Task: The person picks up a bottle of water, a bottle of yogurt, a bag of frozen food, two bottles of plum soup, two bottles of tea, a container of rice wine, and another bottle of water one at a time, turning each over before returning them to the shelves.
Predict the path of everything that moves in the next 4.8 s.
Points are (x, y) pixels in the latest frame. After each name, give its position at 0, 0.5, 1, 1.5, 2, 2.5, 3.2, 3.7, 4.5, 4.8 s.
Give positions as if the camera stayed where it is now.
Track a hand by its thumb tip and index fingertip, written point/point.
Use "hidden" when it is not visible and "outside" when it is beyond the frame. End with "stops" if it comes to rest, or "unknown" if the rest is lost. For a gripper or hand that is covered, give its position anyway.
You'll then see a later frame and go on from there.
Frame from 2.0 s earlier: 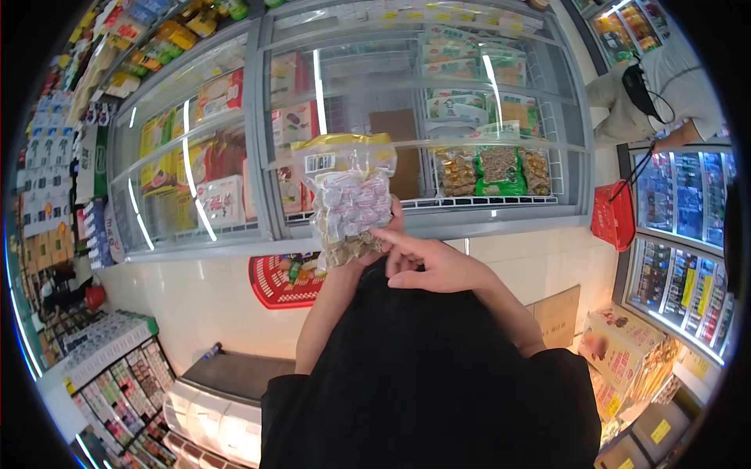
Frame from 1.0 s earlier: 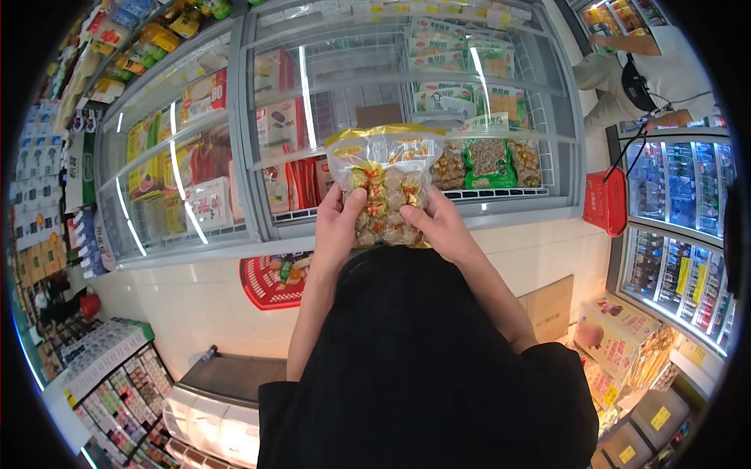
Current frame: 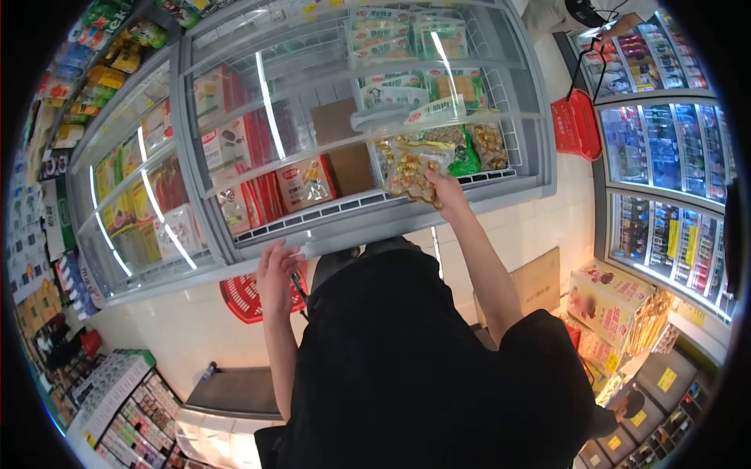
clear and yellow bag of frozen meatballs: (417, 164) (404, 161) (401, 153) stops
sliding glass freezer lid: (358, 88) (358, 88) (358, 88) (369, 109) (365, 138) (357, 134) (373, 133) stops
red wheeled shopping basket with groceries: (256, 295) (256, 295) (256, 295) (256, 295) (256, 295) (265, 289) (259, 297) (260, 298) (287, 300) (311, 300)
left hand: (276, 246)/(283, 241) (292, 264)/(296, 261) (329, 229)/(333, 227) (381, 186)/(377, 161) (386, 218)/(386, 206) (323, 288)/(323, 291) (283, 323)/(292, 341) (291, 330)/(297, 347) (355, 342)/(352, 352) (388, 330)/(387, 340)
right hand: (426, 172)/(421, 173) (418, 157)/(423, 152) (418, 139)/(419, 125) (391, 158)/(393, 151) (402, 211)/(404, 208) (398, 210)/(399, 201) (439, 285)/(441, 278) (449, 341)/(446, 341) (478, 362)/(477, 364) (488, 350)/(485, 349)

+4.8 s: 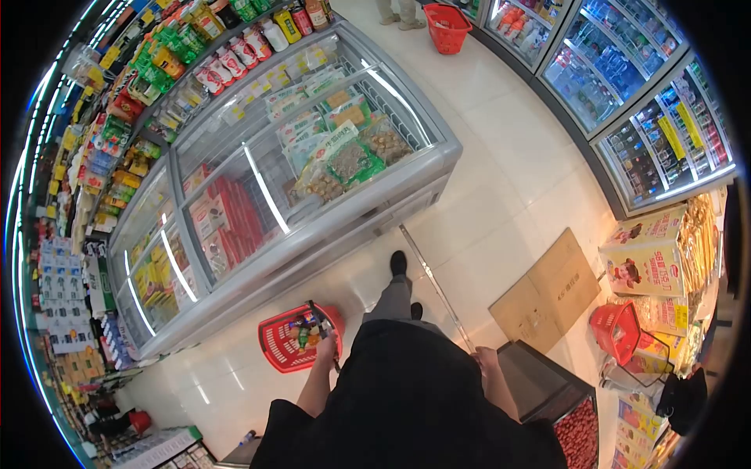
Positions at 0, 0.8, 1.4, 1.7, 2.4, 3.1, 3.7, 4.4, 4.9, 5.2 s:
red wheeled shopping basket with groceries: (299, 337) (318, 287) (399, 266) (442, 248) (473, 200) (500, 165) (501, 119) (469, 108) (443, 75) (438, 71)
left hand: (335, 333)/(333, 342) (354, 268)/(354, 273) (442, 256)/(445, 265) (478, 240)/(479, 243) (516, 173)/(518, 177) (546, 137)/(546, 148) (501, 77)/(509, 77) (461, 63)/(463, 62) (424, 36)/(428, 37) (415, 31)/(418, 35)
right hand: (477, 348)/(474, 349) (513, 265)/(510, 266) (559, 211)/(555, 214) (585, 238)/(582, 241) (603, 162)/(601, 164) (571, 87)/(570, 90) (543, 60)/(543, 62) (473, 24)/(473, 25) outside outside

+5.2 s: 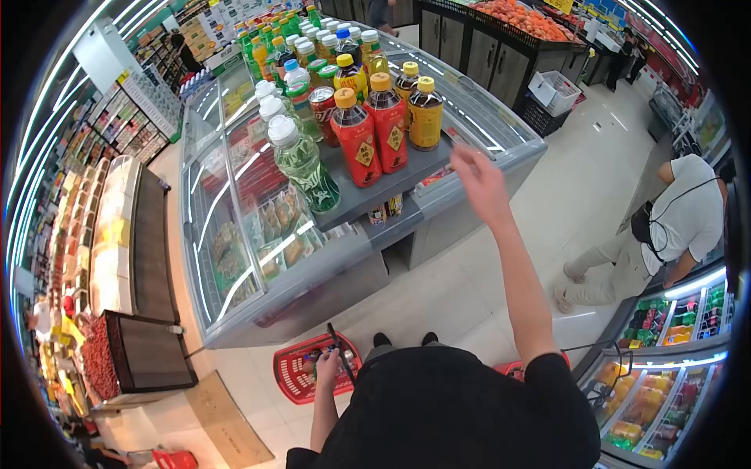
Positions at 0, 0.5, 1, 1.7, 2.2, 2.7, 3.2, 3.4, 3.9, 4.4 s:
red plum soup bottle: (387, 127) (394, 128) (439, 252) (449, 288) (435, 285) (436, 292) (463, 289) (455, 285) (446, 273) (441, 142)
left hand: (335, 350)/(338, 355) (354, 308)/(355, 306) (442, 280)/(440, 261) (433, 287)/(463, 303) (417, 297)/(456, 305) (429, 304)/(446, 303) (438, 306)/(453, 311) (443, 311)/(447, 307) (447, 316)/(423, 295) (404, 203)/(361, 174)
right hand: (457, 161)/(459, 150) (389, 96)/(402, 82) (438, 185)/(449, 188) (488, 247)/(453, 249) (441, 299)/(425, 312) (486, 275)/(468, 269) (491, 260)/(456, 261) (491, 262)/(455, 257) (469, 258)/(445, 253) (430, 144)/(455, 118)

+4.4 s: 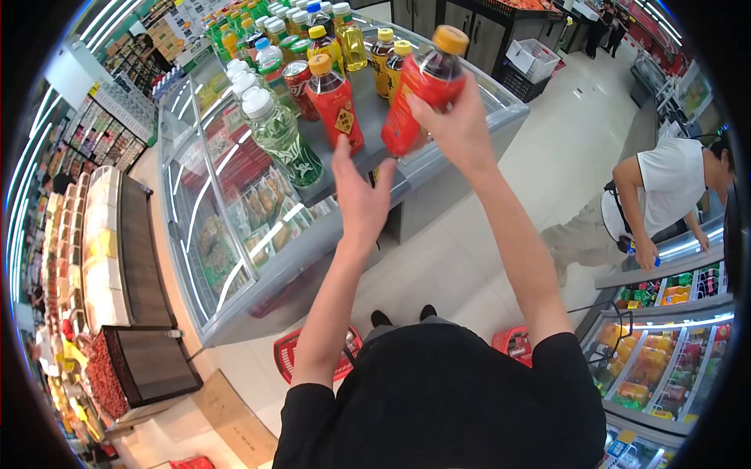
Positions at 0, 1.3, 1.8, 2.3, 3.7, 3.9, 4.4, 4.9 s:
red wheeled shopping basket with groceries: (307, 354) (307, 354) (307, 354) (307, 354) (313, 338) (328, 337) (365, 319) (377, 268)
red plum soup bottle: (422, 96) (368, 93) stops
left hand: (390, 165)/(342, 139) (350, 137)/(324, 119) (352, 214)/(330, 190) (312, 362)/(310, 359) (315, 337)/(329, 348) (337, 330)/(350, 340) (377, 309)/(389, 320) (391, 249)/(403, 257)
right hand: (412, 98)/(435, 72) (382, 133)/(375, 108) (414, 150)/(415, 129) (470, 315)/(473, 320) (479, 312)/(480, 318) (492, 305)/(492, 309) (516, 297)/(516, 300) (523, 237)/(522, 241)

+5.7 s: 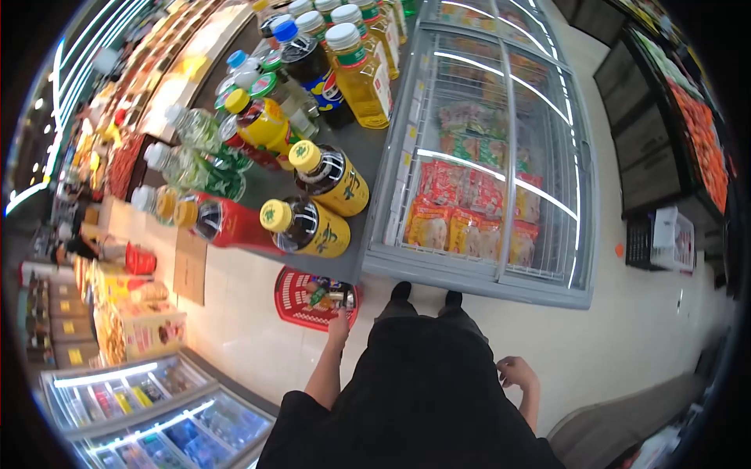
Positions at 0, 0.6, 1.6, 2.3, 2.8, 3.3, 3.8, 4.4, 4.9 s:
red wheeled shopping basket with groceries: (316, 298) (354, 324) stops
yellow lemon tea bottle: (307, 227) (307, 227) (315, 228) (455, 284) (472, 287) (461, 302) (464, 283) (296, 246) (316, 228)
left hand: (340, 308)/(347, 324) (355, 317)/(347, 306) (355, 243)/(314, 227) (433, 279)/(461, 270) (469, 285)/(471, 264) (451, 289)/(493, 294) (479, 308)/(465, 273) (339, 256)/(290, 240) (354, 243)/(305, 220)
right hand: (502, 366)/(498, 368) (431, 250)/(426, 227) (466, 288)/(459, 276) (439, 348)/(481, 281) (455, 338)/(501, 290) (448, 359)/(464, 337) (472, 337)/(484, 283) (378, 214)/(389, 146) (301, 177)/(306, 151)

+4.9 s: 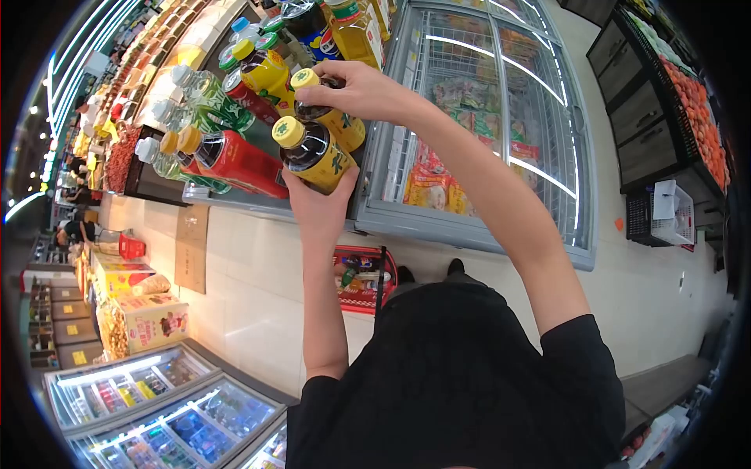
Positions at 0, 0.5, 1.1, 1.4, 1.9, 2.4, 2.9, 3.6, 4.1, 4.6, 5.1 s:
red wheeled shopping basket with groceries: (361, 278) (361, 278) (361, 278) (361, 278) (361, 278) (339, 257) (379, 269) (442, 292) (430, 287) (470, 311) (517, 325)
left hand: (351, 168)/(303, 150) (350, 172)/(325, 148) (341, 179)/(311, 148) (343, 183)/(307, 151) (349, 283)/(347, 276) (364, 286)/(365, 294) (366, 296)/(363, 307) (431, 321)/(426, 332) (406, 303)/(404, 313) (462, 317)/(459, 330) (507, 351)/(502, 359)
right hand: (301, 97)/(306, 84) (307, 97)/(311, 90) (345, 77)/(346, 63) (420, 99)/(403, 88) (484, 229)/(478, 224) (499, 269)/(500, 269) (505, 337)/(501, 341) (555, 367)/(549, 368) (543, 354)/(537, 356) (560, 357)/(554, 358) (594, 358)/(587, 358)

